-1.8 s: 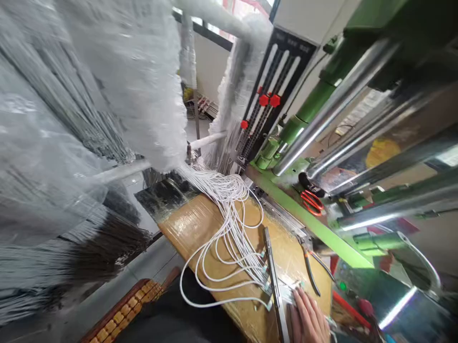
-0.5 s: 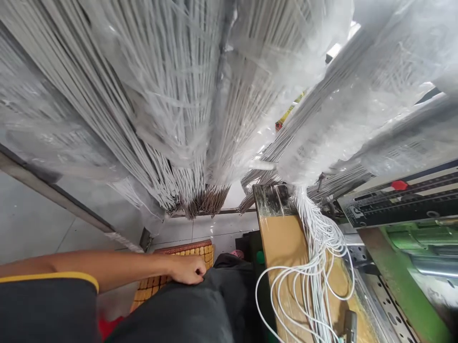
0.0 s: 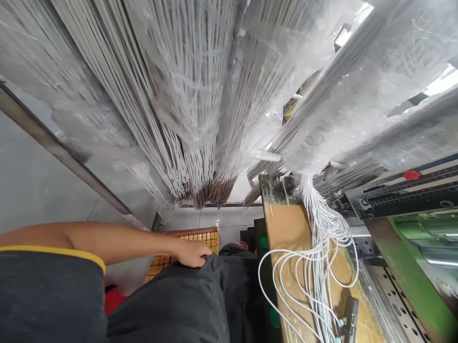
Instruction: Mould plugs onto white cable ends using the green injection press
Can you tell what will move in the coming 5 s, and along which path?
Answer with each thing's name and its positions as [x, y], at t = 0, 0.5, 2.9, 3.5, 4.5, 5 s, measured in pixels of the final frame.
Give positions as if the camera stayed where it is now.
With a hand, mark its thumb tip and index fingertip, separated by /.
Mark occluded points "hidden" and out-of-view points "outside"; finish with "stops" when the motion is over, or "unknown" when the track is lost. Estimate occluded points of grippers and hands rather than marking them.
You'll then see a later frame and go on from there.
metal jig bar: [351, 320] [351, 320] [351, 320] outside outside outside
white plastic moulding runner: hidden hidden hidden hidden [424, 312] outside
left hand: [205, 263]/[206, 269] [292, 258]/[295, 259] [357, 227]/[359, 224] [336, 305]/[342, 301] unknown

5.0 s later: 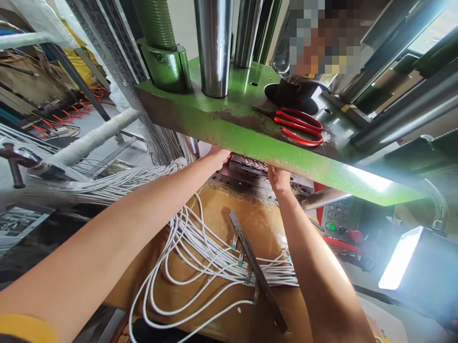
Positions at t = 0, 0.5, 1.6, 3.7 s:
metal jig bar: [258, 271] [258, 271] [258, 271] [256, 255]
white plastic moulding runner: [267, 195] [281, 232] [349, 328] hidden
bunch of four white cables: [204, 281] [204, 281] [204, 281] [218, 270]
left hand: [233, 139]/[232, 141] [226, 152]/[217, 155] [227, 187]/[224, 177] [223, 240]/[230, 210]

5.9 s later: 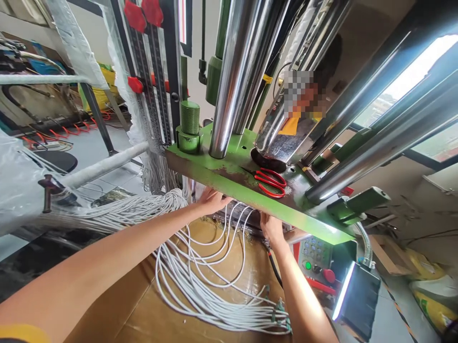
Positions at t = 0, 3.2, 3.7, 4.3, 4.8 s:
left hand: [231, 199]/[228, 199] [84, 337]/[89, 336] [87, 337]/[82, 336] outside [207, 297]/[213, 299]

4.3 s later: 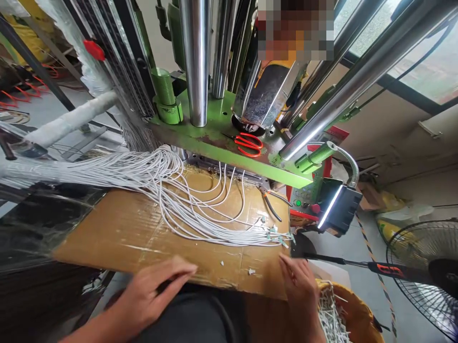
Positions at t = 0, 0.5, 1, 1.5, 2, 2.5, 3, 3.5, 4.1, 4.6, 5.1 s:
metal jig bar: [233, 177] [233, 177] [233, 177] [233, 177] [233, 177] [232, 180] [250, 223] [243, 226] [244, 229] [249, 238] [248, 234]
bunch of four white cables: hidden hidden [212, 236] [212, 259] [203, 241] [203, 235] [209, 243] [216, 259] [222, 252] [220, 237] [227, 249]
left hand: [190, 280]/[198, 269] [211, 229]/[217, 231] [220, 242]/[220, 248] [226, 266]/[220, 281] [225, 243]/[220, 250] [224, 233]/[223, 235] [229, 247]/[230, 250] [228, 261]/[238, 265] [233, 252]/[238, 256] [238, 238]/[238, 237] [232, 248]/[247, 247]
right hand: [283, 264]/[278, 256] [259, 242]/[257, 245] unknown

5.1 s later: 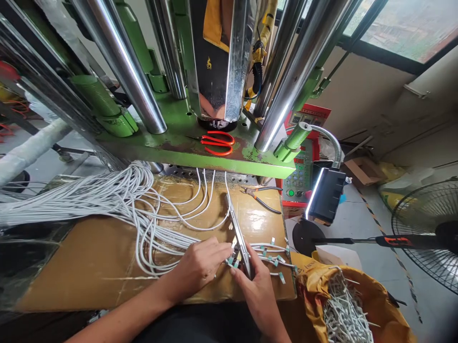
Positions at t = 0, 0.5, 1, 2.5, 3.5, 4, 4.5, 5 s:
metal jig bar: [239, 236] [240, 238] [240, 239] [244, 237] [242, 238] [248, 237] [246, 237] [248, 227]
bunch of four white cables: [205, 200] [205, 200] [205, 200] [205, 200] [205, 200] [205, 200] [205, 200] [209, 185]
bunch of four white cables: [213, 259] [213, 261] [215, 262] [212, 249] [211, 248] [212, 244] [213, 245] [219, 242]
left hand: [220, 257]/[236, 252] [216, 259]/[233, 253] [220, 260]/[236, 254] [223, 238]/[232, 240] [222, 236]/[233, 239] [225, 226]/[229, 226] [229, 225]/[237, 226] [222, 190]/[215, 161]
right hand: [233, 268]/[244, 237] [233, 266]/[243, 237] [232, 267]/[244, 238] [238, 268]/[246, 240] [237, 268]/[246, 238] [242, 269]/[250, 242] [241, 270]/[250, 245] [245, 223]/[246, 207]

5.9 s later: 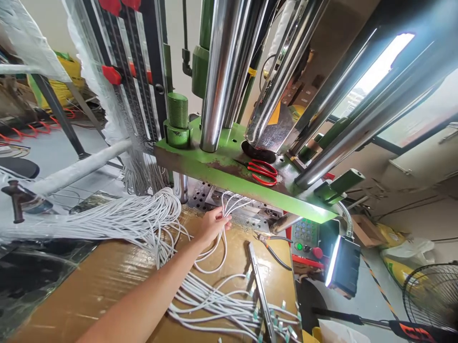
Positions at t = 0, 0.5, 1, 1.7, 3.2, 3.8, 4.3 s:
metal jig bar: hidden [241, 202] [241, 207] [259, 240] [254, 247] [277, 265] [265, 273]
bunch of four white cables: [222, 221] [222, 213] [220, 207] [280, 260] [277, 271] [170, 234] [137, 188]
left hand: [231, 217]/[228, 208] [232, 212]/[231, 212] [222, 203]/[224, 208] [246, 242]/[236, 253] [247, 254]/[235, 270] [161, 233]/[166, 247] [115, 175]/[109, 170]

